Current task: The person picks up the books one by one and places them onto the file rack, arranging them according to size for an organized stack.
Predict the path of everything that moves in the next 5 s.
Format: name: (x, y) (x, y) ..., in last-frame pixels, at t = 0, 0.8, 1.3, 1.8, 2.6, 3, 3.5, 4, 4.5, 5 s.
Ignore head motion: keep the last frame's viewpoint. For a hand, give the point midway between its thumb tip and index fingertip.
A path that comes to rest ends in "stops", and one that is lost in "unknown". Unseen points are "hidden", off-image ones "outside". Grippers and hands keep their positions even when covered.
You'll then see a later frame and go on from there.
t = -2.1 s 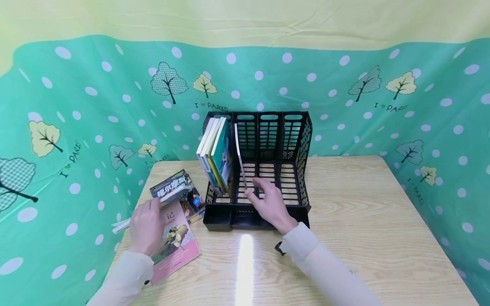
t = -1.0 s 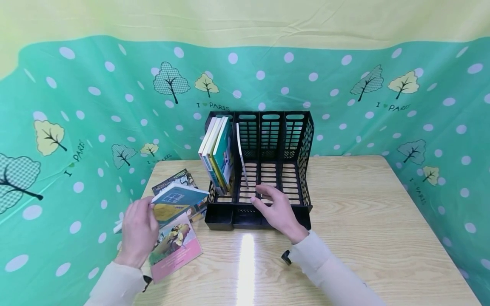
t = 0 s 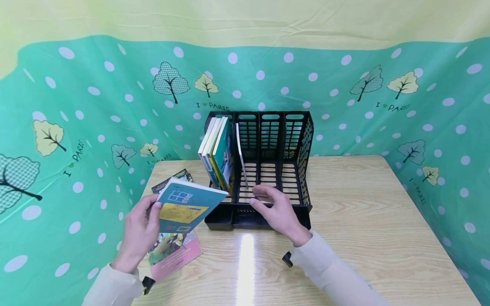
teal book with yellow panel: (186, 207) (205, 208) (215, 210) (224, 210) (230, 213) stops
left hand: (156, 202) (173, 203) (185, 203) (195, 201) (202, 202) stops
right hand: (248, 195) (244, 204) (243, 206) (244, 205) (244, 207) (244, 209) (242, 210) (243, 211) stops

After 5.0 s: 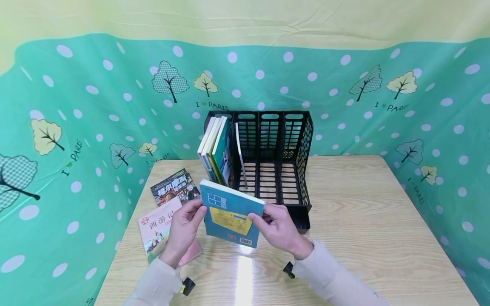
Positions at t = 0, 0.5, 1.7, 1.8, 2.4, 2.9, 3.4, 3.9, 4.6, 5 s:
teal book with yellow panel: (231, 215) (234, 215) (247, 204) (249, 203) (257, 193) (262, 183) (266, 173) (264, 166) (267, 159) (265, 154)
left hand: (203, 205) (203, 209) (188, 220) (187, 221) (182, 223) (182, 226) stops
right hand: (245, 214) (248, 215) (264, 206) (265, 204) (273, 194) (278, 180) (280, 165) (277, 154) (279, 144) (274, 139)

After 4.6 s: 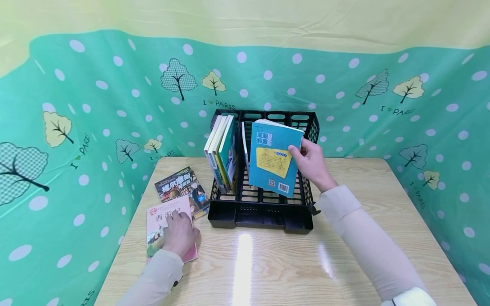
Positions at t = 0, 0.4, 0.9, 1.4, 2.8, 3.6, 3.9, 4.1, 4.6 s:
teal book with yellow panel: (274, 159) (272, 153) (261, 147) (253, 143) (250, 146) stops
pink book: (171, 232) (171, 232) (171, 232) (170, 231) (162, 221) (153, 226) (161, 217) (170, 214) (181, 206)
left hand: (184, 226) (185, 226) (184, 227) (183, 229) (163, 223) (141, 222) (140, 215) (144, 213) (152, 209)
right hand: (287, 145) (281, 139) (267, 133) (255, 135) (250, 148) (251, 150) stops

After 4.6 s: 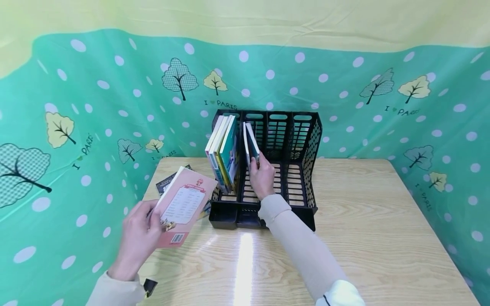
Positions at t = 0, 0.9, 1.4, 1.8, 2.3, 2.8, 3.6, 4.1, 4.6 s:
pink book: (181, 207) (201, 199) (211, 195) (218, 195) (226, 197) (237, 201) (244, 209) (246, 212) (249, 215)
left hand: (152, 210) (173, 205) (180, 201) (187, 202) (195, 204) (204, 207) (213, 212) (216, 213) (220, 214)
right hand: (250, 154) (253, 162) (259, 167) (260, 175) (262, 182) (259, 190) (261, 202) (261, 206) (261, 213)

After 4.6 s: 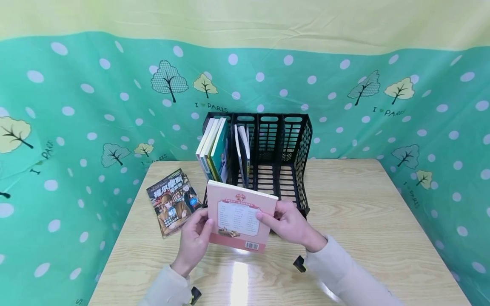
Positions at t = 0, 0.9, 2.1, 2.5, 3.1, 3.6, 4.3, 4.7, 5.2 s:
pink book: (240, 217) (249, 220) (282, 198) (291, 186) (298, 171) (295, 166) (283, 161) (278, 157) (274, 155)
left hand: (210, 217) (219, 229) (189, 218) (185, 209) (187, 198) stops
right hand: (252, 215) (262, 219) (297, 200) (306, 186) (312, 172) (306, 167) (289, 165) (283, 166) (278, 163)

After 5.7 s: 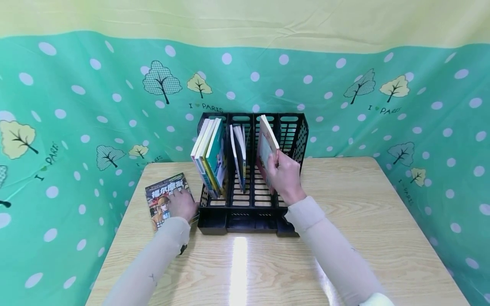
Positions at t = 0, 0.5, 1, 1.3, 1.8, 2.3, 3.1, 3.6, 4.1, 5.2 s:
dark detective comic book: (171, 207) (174, 205) (175, 205) (175, 205) (175, 206) (174, 205) (172, 207) (169, 207) (163, 207) (153, 192)
left hand: (186, 198) (188, 199) (188, 199) (188, 198) (189, 198) (190, 201) (189, 202) (184, 205) (175, 210) (136, 202)
right hand: (270, 161) (263, 158) (260, 160) (259, 161) (257, 159) (254, 164) (254, 167) (258, 172) (261, 178) (261, 186)

